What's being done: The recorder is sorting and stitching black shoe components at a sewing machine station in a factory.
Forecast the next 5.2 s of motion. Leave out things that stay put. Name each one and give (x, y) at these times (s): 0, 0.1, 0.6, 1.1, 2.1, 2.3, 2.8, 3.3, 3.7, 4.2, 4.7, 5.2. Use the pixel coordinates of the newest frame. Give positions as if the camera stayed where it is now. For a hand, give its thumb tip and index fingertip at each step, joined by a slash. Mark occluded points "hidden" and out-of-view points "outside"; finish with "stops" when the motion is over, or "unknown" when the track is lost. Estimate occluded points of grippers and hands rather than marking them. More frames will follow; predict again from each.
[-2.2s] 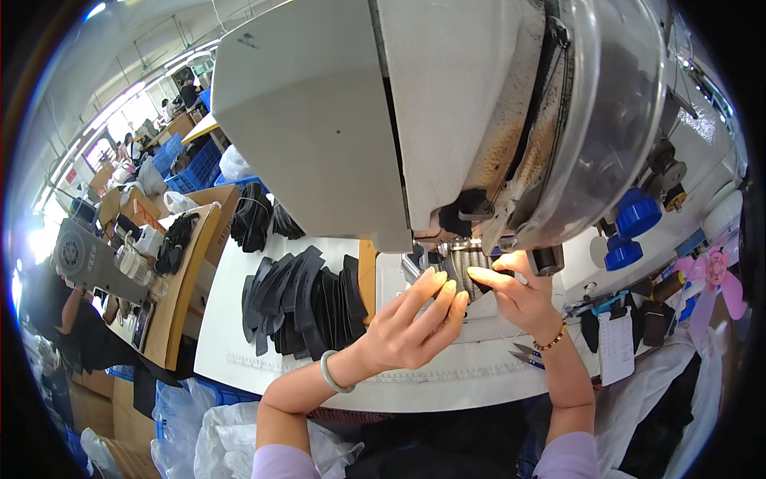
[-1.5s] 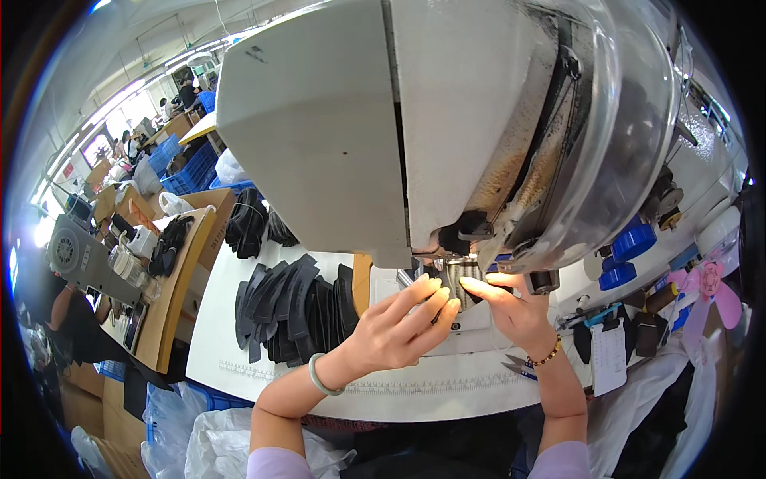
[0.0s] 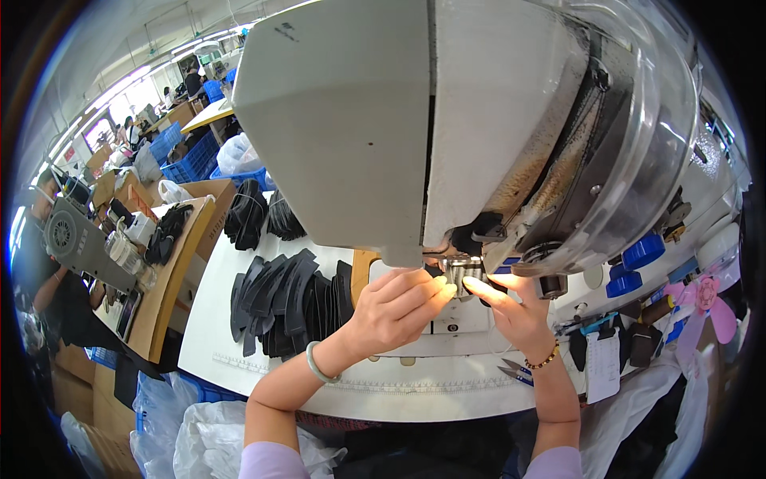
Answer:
black ribbed shoe panel: (457, 275) (458, 275) (459, 273) (458, 270) (456, 270) (458, 269) (456, 261) (454, 260) hidden hidden hidden (409, 353)
left hand: (426, 304)/(446, 288) (426, 304)/(446, 287) (430, 299)/(439, 289) (425, 308)/(438, 288) (426, 298)/(438, 280) (429, 296)/(439, 280) (433, 295)/(438, 281) (432, 292)/(435, 279) (432, 287)/(430, 279) (421, 273)/(418, 269) (323, 230)/(330, 223) (375, 353)/(381, 330)
right hand: (477, 296)/(476, 288) (474, 295)/(476, 286) (471, 293)/(474, 285) (484, 293)/(469, 281) (494, 291)/(471, 276) (494, 290)/(470, 275) (496, 287)/(476, 272) (498, 283)/(477, 268) (495, 291)/(490, 273) (501, 273)/(503, 280) (520, 285)/(524, 263) (436, 374)/(431, 349)

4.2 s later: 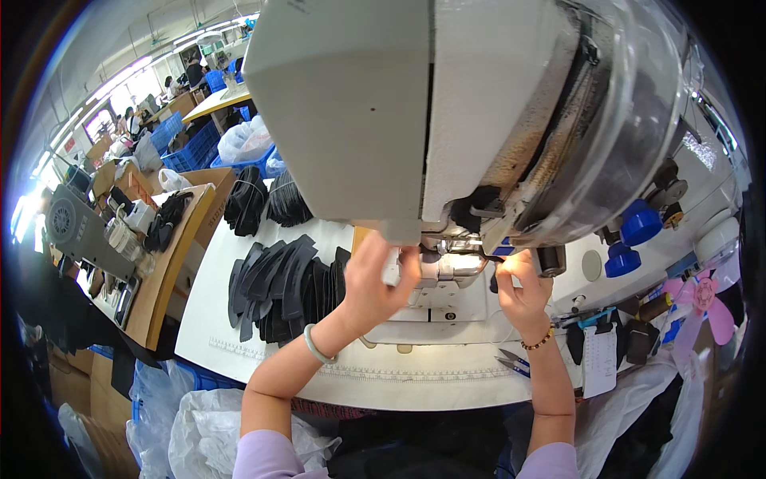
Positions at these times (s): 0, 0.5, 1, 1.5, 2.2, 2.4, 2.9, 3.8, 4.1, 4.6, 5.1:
black ribbed shoe panel: hidden hidden (406, 340) (415, 358) (411, 358) (412, 357) (414, 354) (418, 352) (418, 365) (404, 367) (406, 367)
left hand: (419, 259)/(416, 256) (323, 215)/(330, 209) (372, 339)/(378, 317) (400, 355)/(396, 329) (393, 352)/(389, 326) (392, 352)/(388, 326) (393, 351)/(390, 325) (402, 351)/(398, 327) (406, 362)/(403, 337) (388, 366)/(400, 356) (389, 366)/(400, 360)
right hand: (500, 262)/(502, 269) (519, 274)/(523, 252) (432, 363)/(428, 337) (444, 358)/(441, 341) (438, 363)/(435, 340) (436, 366)/(435, 339) (434, 365)/(436, 336) (431, 367)/(432, 335) (439, 365)/(433, 339) (525, 286)/(526, 271) (521, 211)/(520, 202)

